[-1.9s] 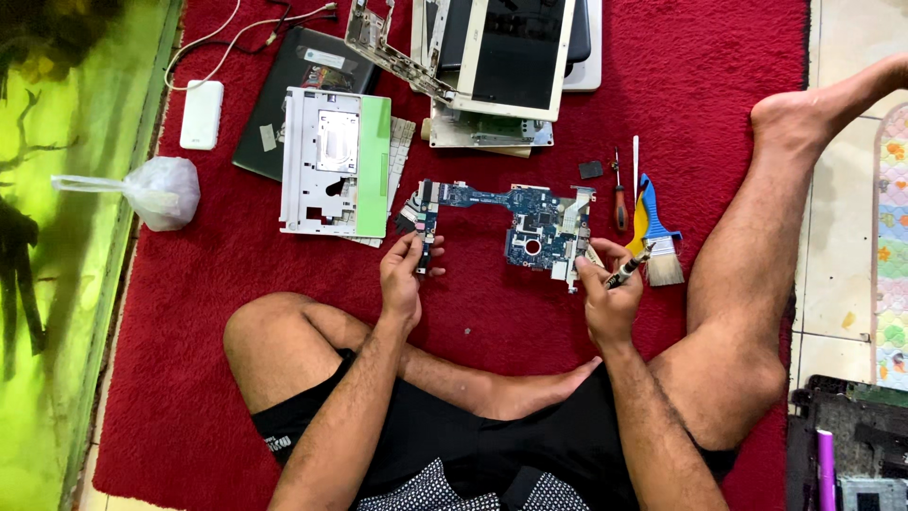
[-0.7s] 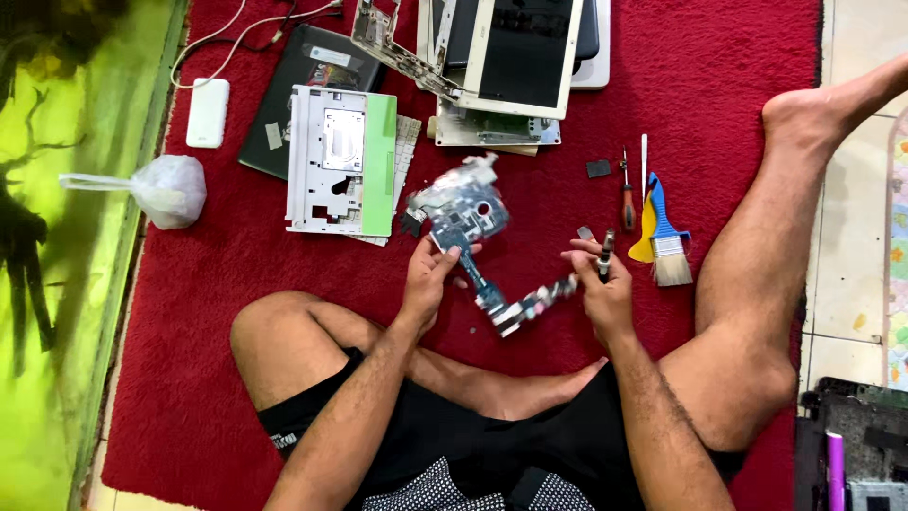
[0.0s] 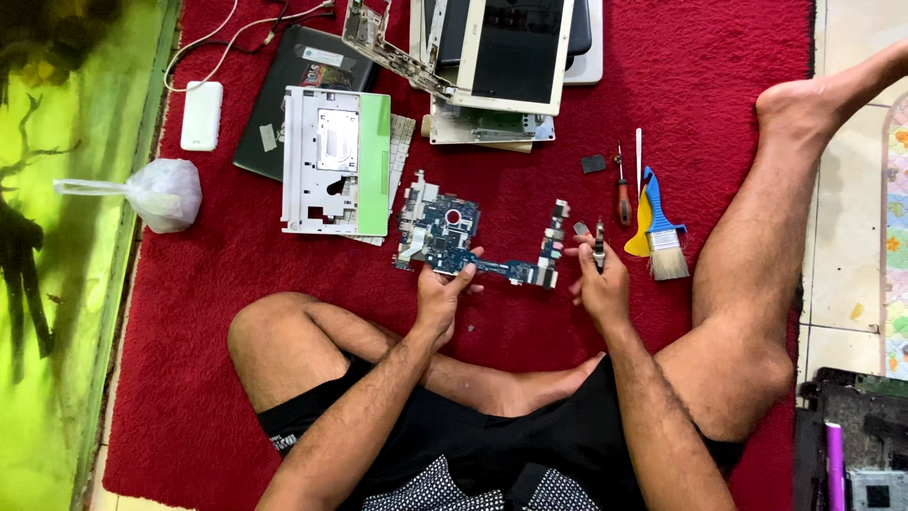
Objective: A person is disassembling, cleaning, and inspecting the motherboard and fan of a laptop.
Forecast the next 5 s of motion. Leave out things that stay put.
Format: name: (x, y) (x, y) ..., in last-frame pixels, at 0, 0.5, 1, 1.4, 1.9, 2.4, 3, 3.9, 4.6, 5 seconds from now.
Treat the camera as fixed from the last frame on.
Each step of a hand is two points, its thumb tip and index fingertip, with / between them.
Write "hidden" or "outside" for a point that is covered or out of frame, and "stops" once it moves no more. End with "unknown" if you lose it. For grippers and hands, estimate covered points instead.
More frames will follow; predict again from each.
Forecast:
blue laptop motherboard: (465, 255) (473, 265) (484, 265) (488, 265) (489, 263) (489, 268) (489, 268) (489, 268) (497, 269) (499, 234)
black and silver precision screwdriver: (599, 246) (612, 242) (602, 243) (604, 243) (603, 243) (537, 312) (552, 326) stops
blue-handled paintbrush: (661, 231) (661, 231) (661, 231) (661, 231) (661, 231) (661, 231) (650, 217) (461, 279) (646, 212) (653, 217)
left hand: (475, 266)/(454, 247) (483, 277)/(468, 262) (491, 281)/(472, 266) (494, 282)/(476, 267) (493, 280)/(476, 267) (500, 300)/(508, 314) (444, 263)/(436, 251) (441, 265)/(442, 256) (451, 248)/(448, 237) (435, 256)/(447, 261)
right hand: (585, 243)/(576, 240) (595, 238)/(587, 233) (573, 250)/(578, 235) (577, 248)/(581, 234) (576, 245)/(581, 232) (530, 320)/(530, 308) (635, 244)/(673, 208) (451, 290)/(451, 276) (644, 218)/(686, 189) (629, 215)/(604, 219)

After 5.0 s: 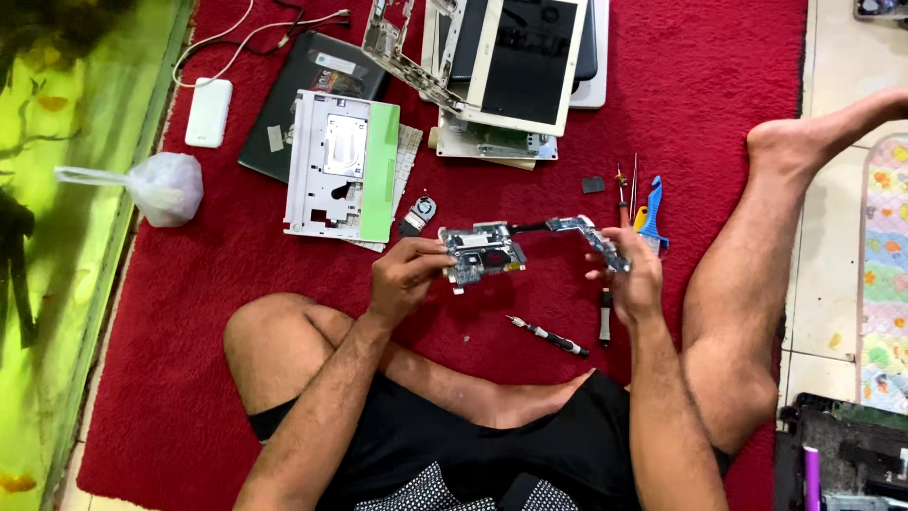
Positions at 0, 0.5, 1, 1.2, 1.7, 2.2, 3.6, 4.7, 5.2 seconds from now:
black and silver precision screwdriver: (549, 336) (549, 336) (538, 320) (542, 304) (524, 283) (527, 272) (520, 262) stops
small laptop cooling fan: (420, 214) (420, 214) (425, 209) (424, 207) (473, 289) (475, 280) stops
left hand: (444, 258)/(455, 263) (439, 275)/(439, 259) (431, 229)/(416, 203) (433, 225)/(417, 201) (459, 306)/(467, 273) (463, 299)/(466, 270) (460, 281)/(472, 261) stops
right hand: (631, 229)/(606, 231) (576, 280)/(584, 257) (538, 330)/(538, 314) (542, 321)/(543, 309) (501, 287)/(504, 264) (506, 277)/(507, 262) (495, 268)/(503, 262) (502, 267)/(504, 262) (503, 267)/(504, 263)

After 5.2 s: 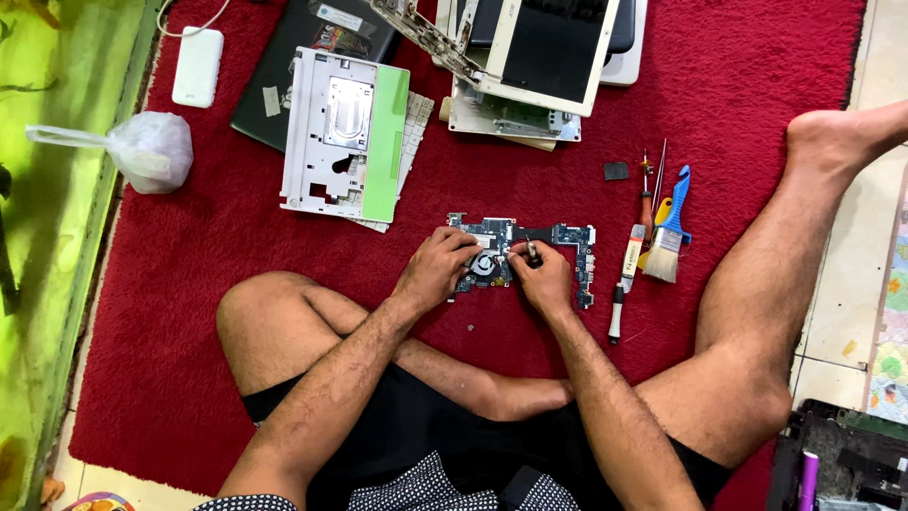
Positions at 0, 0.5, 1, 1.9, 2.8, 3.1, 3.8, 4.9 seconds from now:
black and silver precision screwdriver: (532, 253) (531, 254) (529, 254) (532, 252) (534, 253) (534, 253) (531, 253) (514, 260)

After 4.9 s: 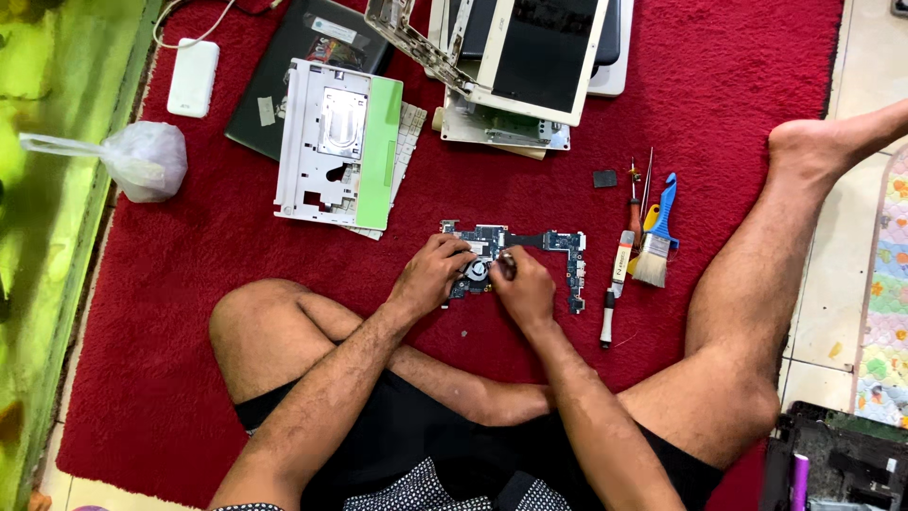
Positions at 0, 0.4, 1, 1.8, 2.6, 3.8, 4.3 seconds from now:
black and silver precision screwdriver: (506, 265) (501, 267) (507, 265) (504, 279) (508, 279) (538, 270) (542, 270)
left hand: (459, 276)/(471, 262) (461, 282)/(470, 263) (464, 289)/(469, 264) (444, 289)/(448, 266) (453, 279)/(454, 262) (399, 239)/(397, 236) (397, 242)/(394, 239)
right hand: (495, 266)/(502, 263) (490, 273)/(501, 260) (495, 267)/(500, 258) (487, 289)/(489, 263) (497, 288)/(495, 264) (518, 273)/(525, 254) (523, 276)/(529, 257)

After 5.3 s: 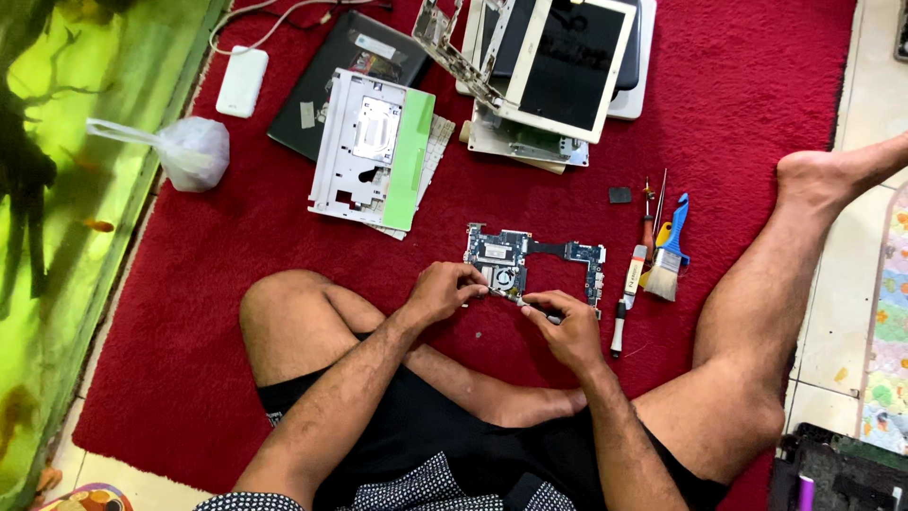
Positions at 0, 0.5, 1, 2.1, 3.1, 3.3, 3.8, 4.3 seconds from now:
black and silver precision screwdriver: (539, 311) (541, 308) (543, 305) (544, 301) (528, 265) (525, 266) (505, 264) hidden
left hand: (484, 290)/(486, 284) (487, 292)/(489, 286) (488, 289)/(489, 283) (483, 286)/(484, 282) (480, 298)/(491, 283) (479, 298)/(490, 284) (478, 297)/(486, 284) (407, 243)/(410, 241)
right hand: (524, 309)/(522, 299) (525, 306)/(524, 297) (526, 304)/(524, 295) (534, 306)/(529, 294) (521, 268)/(525, 259) (516, 269)/(520, 261) (504, 267)/(505, 260) (503, 260)/(509, 257)

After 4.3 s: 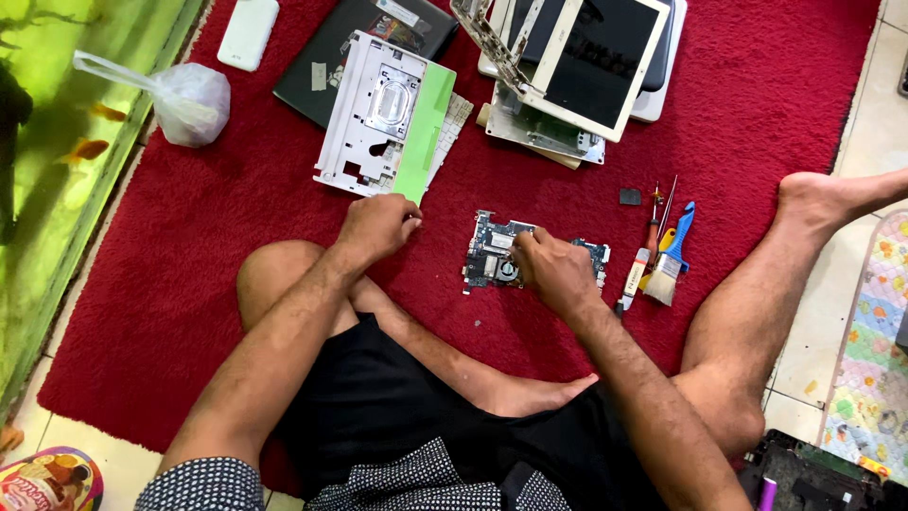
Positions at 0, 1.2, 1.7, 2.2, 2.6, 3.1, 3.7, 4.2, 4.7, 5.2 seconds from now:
black and silver precision screwdriver: hidden hidden (518, 253) (515, 250) (547, 248) (558, 255) (562, 249) (559, 255) (515, 254) (513, 254)
left hand: (416, 223)/(419, 220) (440, 207)/(445, 205) (480, 254)/(482, 247) (478, 246)/(479, 242) (486, 247)/(487, 239) (488, 243)/(490, 236) (492, 242)/(491, 236) (473, 248)/(474, 247) (469, 230)/(462, 238) (469, 235)/(465, 240)
right hand: (516, 250)/(521, 247) (515, 247)/(508, 236) (515, 260)/(507, 223) (518, 257)/(512, 239) (530, 254)/(533, 241) (539, 255)/(542, 245) (547, 244)/(549, 239) (540, 249)/(542, 246) (507, 256)/(511, 251) (506, 254)/(509, 251)

